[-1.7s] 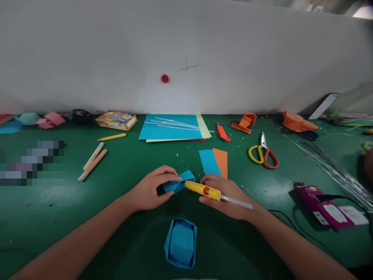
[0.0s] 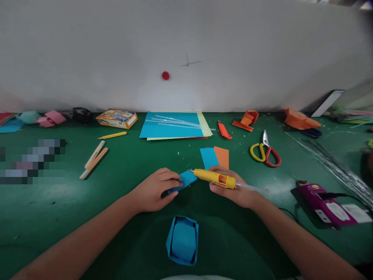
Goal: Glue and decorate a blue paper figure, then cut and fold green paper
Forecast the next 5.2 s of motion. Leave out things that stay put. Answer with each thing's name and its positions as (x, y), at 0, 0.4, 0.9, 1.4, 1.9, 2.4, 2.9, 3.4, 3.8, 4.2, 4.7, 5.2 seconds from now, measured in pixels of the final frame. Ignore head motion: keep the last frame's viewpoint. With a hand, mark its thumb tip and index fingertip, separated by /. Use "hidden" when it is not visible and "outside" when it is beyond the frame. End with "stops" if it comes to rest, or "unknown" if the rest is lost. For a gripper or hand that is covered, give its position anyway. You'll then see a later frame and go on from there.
yellow hot glue gun: (216, 178) (214, 178) (212, 181) (223, 171) (225, 165) (196, 153) (187, 160) (192, 160) (188, 163) (186, 164) (186, 161) (181, 161)
left hand: (176, 193)/(184, 188) (177, 194)/(183, 189) (177, 192)/(182, 190) (174, 185)/(177, 186) (173, 186)/(174, 190) (174, 196)/(180, 198) stops
right hand: (209, 187)/(208, 183) (208, 188)/(210, 187) (207, 191)/(209, 190) (217, 177)/(221, 178) (217, 170)/(218, 171) (191, 158)/(189, 166) (179, 167)/(183, 172) (183, 166)/(187, 171) (180, 171)/(183, 172) (179, 171)/(182, 173) (179, 168)/(185, 172) (175, 167)/(181, 169)

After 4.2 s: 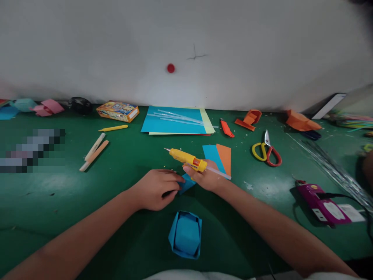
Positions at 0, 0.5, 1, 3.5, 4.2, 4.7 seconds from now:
yellow hot glue gun: (189, 159) (188, 157) (183, 156) hidden (186, 159) (201, 151)

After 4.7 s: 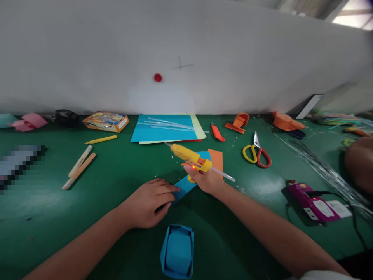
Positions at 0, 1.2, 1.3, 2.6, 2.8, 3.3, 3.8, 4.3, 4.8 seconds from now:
yellow hot glue gun: (193, 159) (217, 167) (217, 167) (218, 164) (218, 164) stops
folded blue paper strip: (183, 187) (183, 186) (183, 187) (183, 187) (182, 187) (186, 191) (183, 191) (182, 190) (167, 169)
left hand: (170, 202)/(177, 202) (175, 201)/(184, 190) (176, 201)/(183, 190) (173, 190)/(180, 181) (176, 193)/(177, 180) (178, 200)/(181, 185) (176, 199)/(176, 188) (175, 197)/(177, 184) (171, 175)/(171, 169)
right hand: (183, 165)/(184, 169) (207, 173)/(208, 178) (207, 173)/(208, 179) (210, 169)/(202, 173) (211, 167)/(203, 174) (213, 163)/(205, 169) (213, 163)/(206, 169) (211, 164)/(205, 170) (211, 164)/(204, 170)

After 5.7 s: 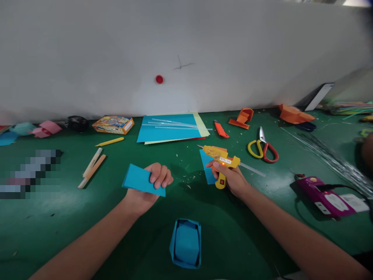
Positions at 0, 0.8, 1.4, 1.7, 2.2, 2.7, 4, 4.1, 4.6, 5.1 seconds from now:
yellow hot glue gun: (222, 159) (221, 158) (221, 158) (221, 157) (226, 158) (205, 182) stops
folded blue paper strip: (144, 180) (142, 197) (156, 194) (153, 191) (179, 179) stops
left hand: (159, 169)/(151, 183) (160, 181)/(152, 195) (170, 180)/(160, 190) (169, 178)/(159, 187) (178, 182)/(178, 167) (176, 186)/(181, 173) stops
right hand: (214, 162)/(209, 169) (214, 162)/(212, 172) (213, 161)/(211, 171) (213, 161)/(211, 171) (218, 161)/(211, 168) (201, 191)/(211, 193) (200, 190)/(211, 194) stops

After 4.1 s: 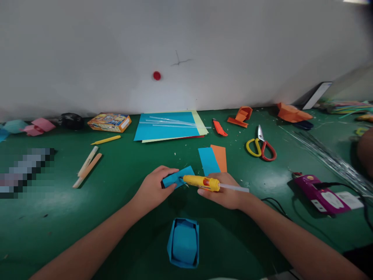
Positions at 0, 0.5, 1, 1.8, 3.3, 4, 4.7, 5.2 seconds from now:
yellow hot glue gun: (202, 182) (203, 181) (203, 183) (203, 183) (204, 183) (206, 179) (209, 171) (240, 146)
small flat blue paper rectangle: (209, 161) (209, 161) (209, 161) (209, 161) (209, 161) (209, 161) (216, 158) (219, 164)
right hand: (198, 189)/(210, 193) (198, 189)/(211, 192) (199, 191)/(212, 194) (198, 191)/(212, 194) (201, 191)/(213, 193) (201, 188)/(210, 191) (203, 178)/(209, 181) (233, 150)/(236, 150)

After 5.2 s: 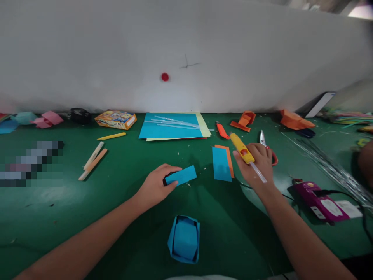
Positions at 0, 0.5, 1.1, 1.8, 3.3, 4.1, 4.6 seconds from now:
yellow hot glue gun: (242, 149) (240, 156) (236, 166) stops
folded blue paper strip: (181, 176) (178, 167) (172, 172) (169, 171) (170, 174) (175, 173) (181, 177)
blue origami box figure: (184, 239) (184, 239) (184, 239) (183, 214) (186, 222) (179, 213) (185, 209)
left hand: (175, 181)/(181, 169) (174, 173)/(175, 162) (167, 178)/(166, 173) (164, 177)/(164, 171) (166, 180)/(165, 174) (171, 183)/(165, 173) (173, 184)/(173, 172)

